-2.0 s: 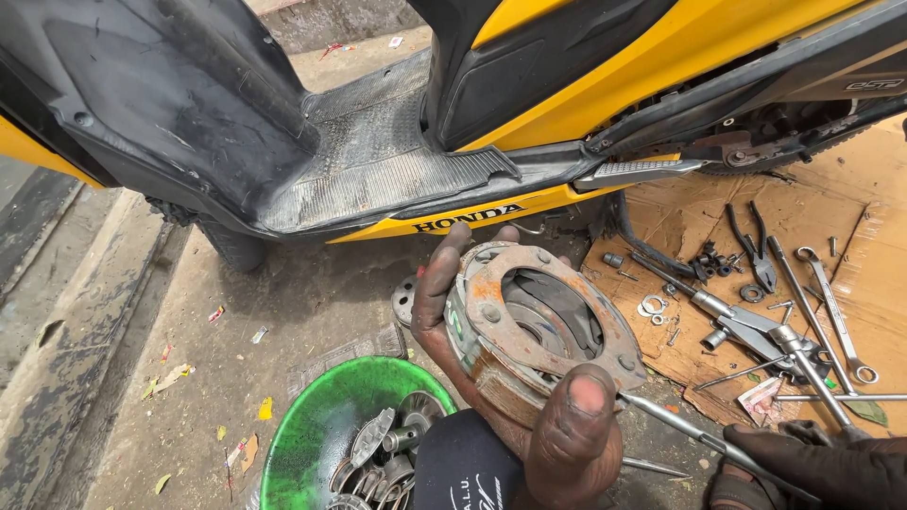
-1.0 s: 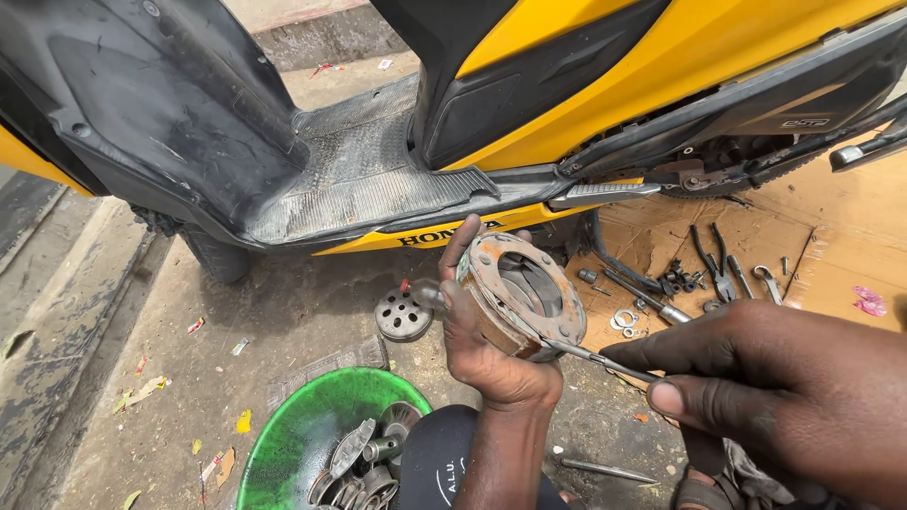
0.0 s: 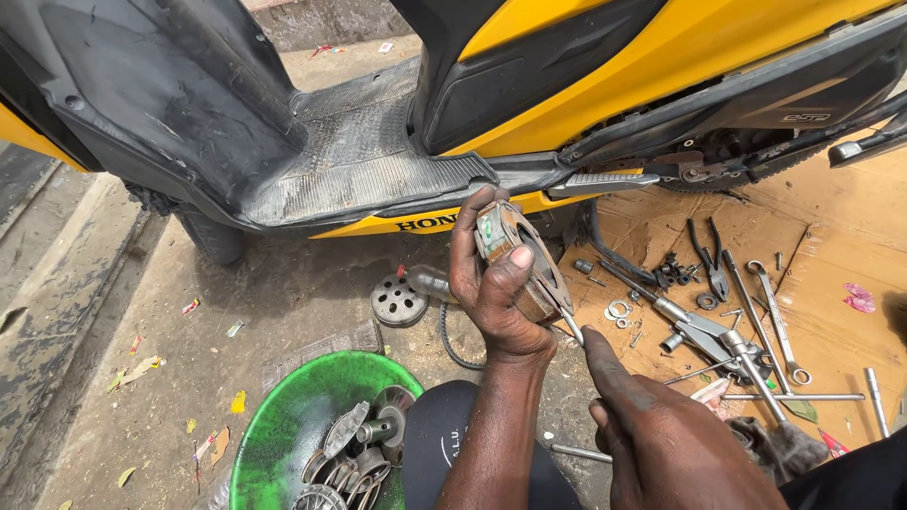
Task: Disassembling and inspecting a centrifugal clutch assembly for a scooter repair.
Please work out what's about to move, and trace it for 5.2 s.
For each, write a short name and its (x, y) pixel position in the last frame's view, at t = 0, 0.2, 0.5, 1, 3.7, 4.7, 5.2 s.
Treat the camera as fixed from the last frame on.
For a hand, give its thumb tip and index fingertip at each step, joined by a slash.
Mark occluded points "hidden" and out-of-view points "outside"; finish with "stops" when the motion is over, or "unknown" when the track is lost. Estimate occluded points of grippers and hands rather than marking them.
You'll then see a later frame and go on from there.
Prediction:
centrifugal clutch shoe assembly: (516, 264) (500, 265) (497, 277) (482, 292) (602, 323) (556, 314) (508, 283)
rusty triangular retaining plate: (536, 259) (519, 256) (512, 265) (481, 273) (609, 312) (560, 306) (522, 273)
green-handled flat screwdriver: (581, 339) (564, 331) (584, 353) (564, 366) (748, 408) (655, 384) (652, 379)
left hand: (523, 259)/(487, 190) (502, 256)/(466, 198) (479, 265)/(455, 205) (409, 283)/(441, 241) (503, 272)/(626, 240) (486, 279)/(547, 242) (487, 294)/(452, 209)
right hand: (593, 415)/(590, 338) (584, 414)/(586, 331) (593, 415)/(587, 339) (581, 424)/(588, 350) (852, 449)/(799, 373) (705, 434)/(679, 368) unknown

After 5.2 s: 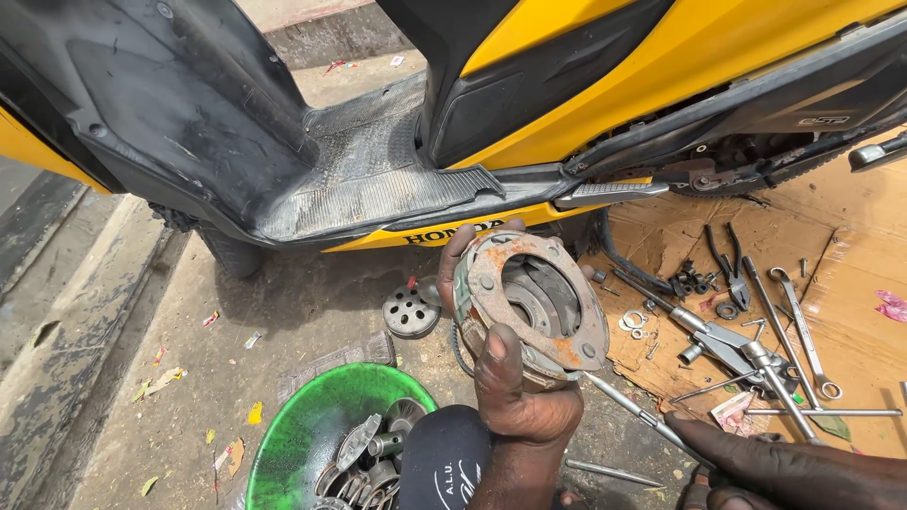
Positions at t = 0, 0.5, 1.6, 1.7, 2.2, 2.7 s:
centrifugal clutch shoe assembly: (524, 309) (525, 307) (494, 304) (497, 304) (494, 300) (487, 308)
rusty triangular retaining plate: (539, 299) (547, 301) (514, 290) (516, 291) (510, 287) (505, 289)
green-handled flat screwdriver: (679, 405) (673, 403) (616, 416) (620, 410) (602, 396) (580, 384)
left hand: (502, 326)/(465, 230) (544, 359)/(470, 224) (539, 335)/(426, 237) (536, 333)/(426, 239) (529, 325)/(431, 233) (521, 314)/(419, 242)

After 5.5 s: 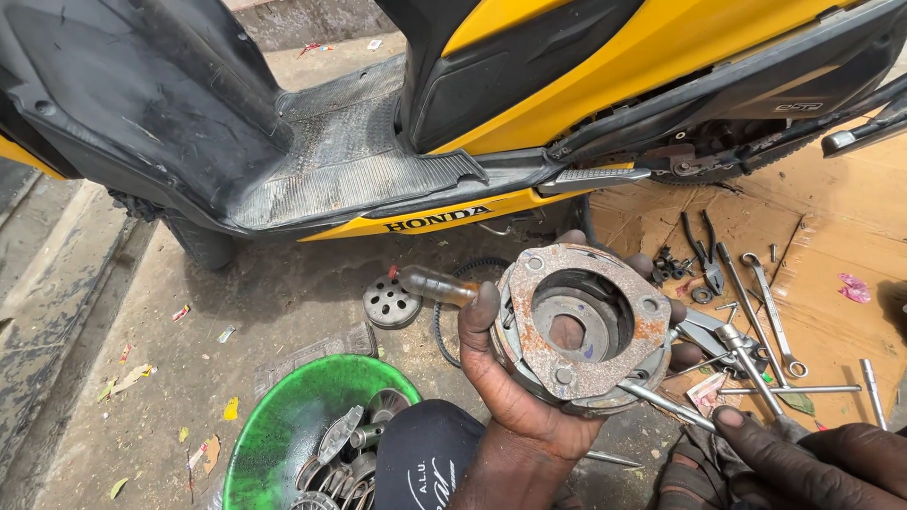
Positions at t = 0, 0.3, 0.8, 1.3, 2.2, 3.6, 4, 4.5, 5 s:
centrifugal clutch shoe assembly: (581, 329) (567, 330) (529, 318) (514, 314) (460, 292) (463, 288) (457, 289) (485, 286) (505, 295)
rusty triangular retaining plate: (587, 319) (576, 322) (543, 308) (532, 312) (484, 279) (489, 273) (485, 273) (591, 326) (609, 352)
green-handled flat screwdriver: (703, 422) (681, 414) hidden hidden (575, 366) (548, 356) (530, 358) (566, 370) (685, 355)
left hand: (476, 288)/(576, 241) (470, 295)/(560, 244) (490, 322)/(487, 227) (532, 371)/(465, 229) (502, 312)/(408, 234) (484, 295)/(404, 232) (470, 298)/(406, 233) (506, 302)/(443, 221) (450, 292)/(466, 227)
right hand: (747, 485)/(729, 426) (737, 485)/(703, 413) unknown

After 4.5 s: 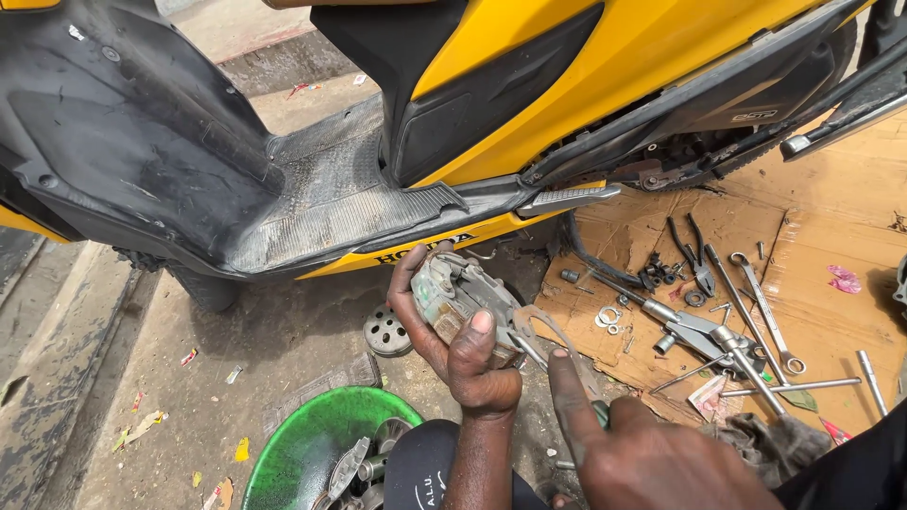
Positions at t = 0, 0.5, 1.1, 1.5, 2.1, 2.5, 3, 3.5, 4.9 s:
centrifugal clutch shoe assembly: (465, 305) (487, 311) (512, 324) (475, 324) (477, 334) (506, 324) (504, 350) (486, 366) (565, 365)
rusty triangular retaining plate: (553, 340) (569, 366) (586, 392) (631, 341) (566, 306) hidden hidden hidden hidden
green-handled flat screwdriver: (560, 378) (679, 352) (700, 362) (704, 331) (705, 288) (670, 349) (666, 365) (635, 374) (674, 391)
left hand: (484, 319)/(420, 245) (431, 314)/(445, 248) (437, 309)/(501, 250) (411, 309)/(455, 260) (407, 309)/(451, 269) (413, 302)/(498, 259) (410, 318)/(497, 271) (399, 335)/(484, 285) (428, 335)/(524, 278)
right hand: (609, 456)/(569, 374) (649, 374)/(666, 348) (664, 366)/(652, 352) (671, 331)/(675, 332) (675, 301)/(677, 302) (655, 361)/(664, 362) (650, 372)/(664, 366) (630, 387)/(649, 379) (605, 434)/(631, 269)

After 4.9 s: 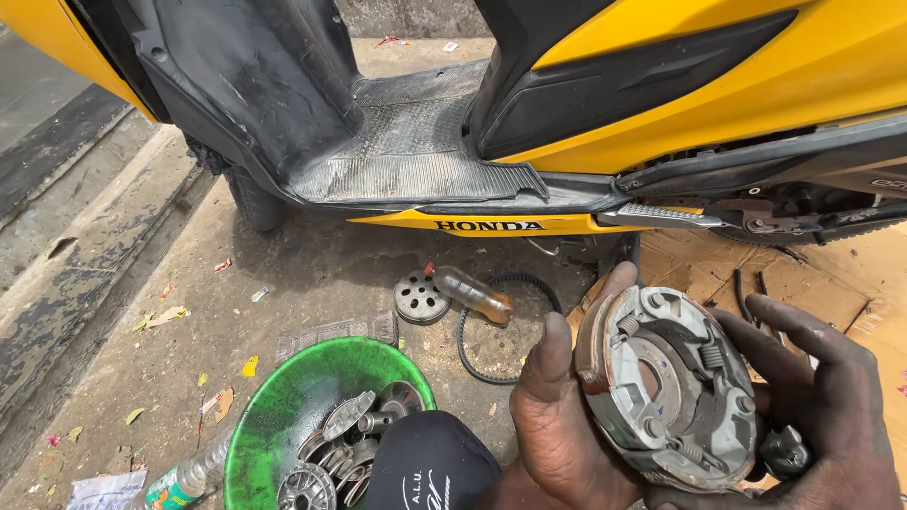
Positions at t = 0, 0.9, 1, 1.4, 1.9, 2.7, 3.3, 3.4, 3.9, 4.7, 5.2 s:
centrifugal clutch shoe assembly: (669, 388) (630, 363) (633, 366) (660, 393) (653, 393) (705, 403) (672, 397) (672, 399) (673, 390) (676, 393) (677, 401)
green-handled flat screwdriver: (784, 452) (774, 471) (765, 458) (815, 448) (749, 461) (707, 448) (653, 434) (669, 440) (691, 452) (675, 435) (657, 438)
left hand: (537, 314)/(648, 286) (553, 345)/(619, 256) (555, 349)/(621, 258) (574, 369)/(655, 263) (554, 372)/(661, 284) (659, 413)/(671, 293) (569, 355)/(635, 308) (567, 353)/(631, 316) (607, 376)/(637, 312) (624, 362)/(651, 322) (585, 336)/(672, 323)
right hand: (689, 472)/(758, 311) (699, 458)/(699, 422) (706, 449)/(702, 427) (738, 447)/(732, 436) (715, 474)/(723, 442) (716, 473)/(714, 470) (700, 495)/(689, 439) (702, 496)/(691, 452) (699, 484)/(693, 465) (732, 509)/(708, 462) (665, 479)/(662, 463)

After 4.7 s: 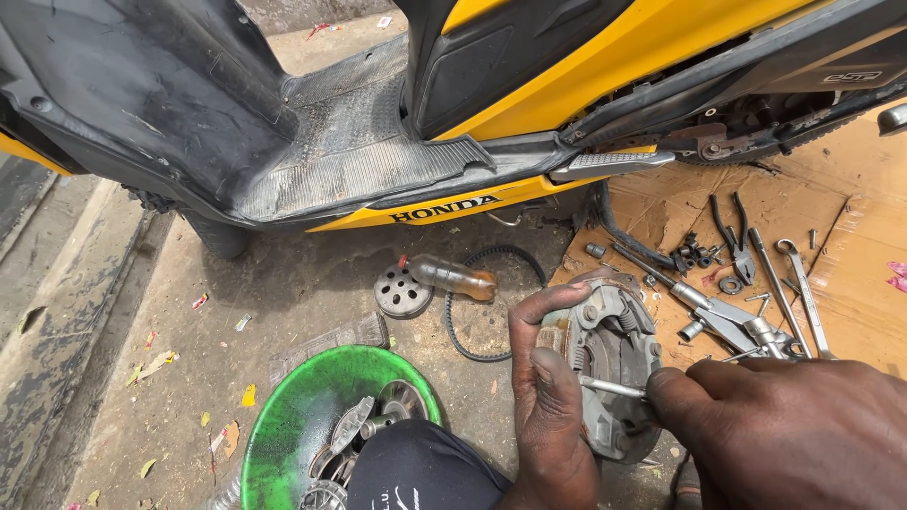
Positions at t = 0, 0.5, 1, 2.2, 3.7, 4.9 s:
centrifugal clutch shoe assembly: (602, 364) (606, 372) (621, 381) (646, 384) (623, 375) (618, 386)
green-handled flat screwdriver: (638, 394) (618, 401) (648, 391) (654, 392) (620, 400) (655, 398)
left hand: (537, 345)/(575, 289) (499, 323)/(597, 286) (488, 320)/(593, 290) (508, 352)/(616, 306) (495, 313)/(597, 286) (506, 299)/(603, 287)
right hand: (701, 460)/(674, 415) (630, 443)/(628, 426) (664, 398)/(664, 404) (662, 430)/(653, 409) (654, 435)/(644, 408) (736, 452)/(681, 395)

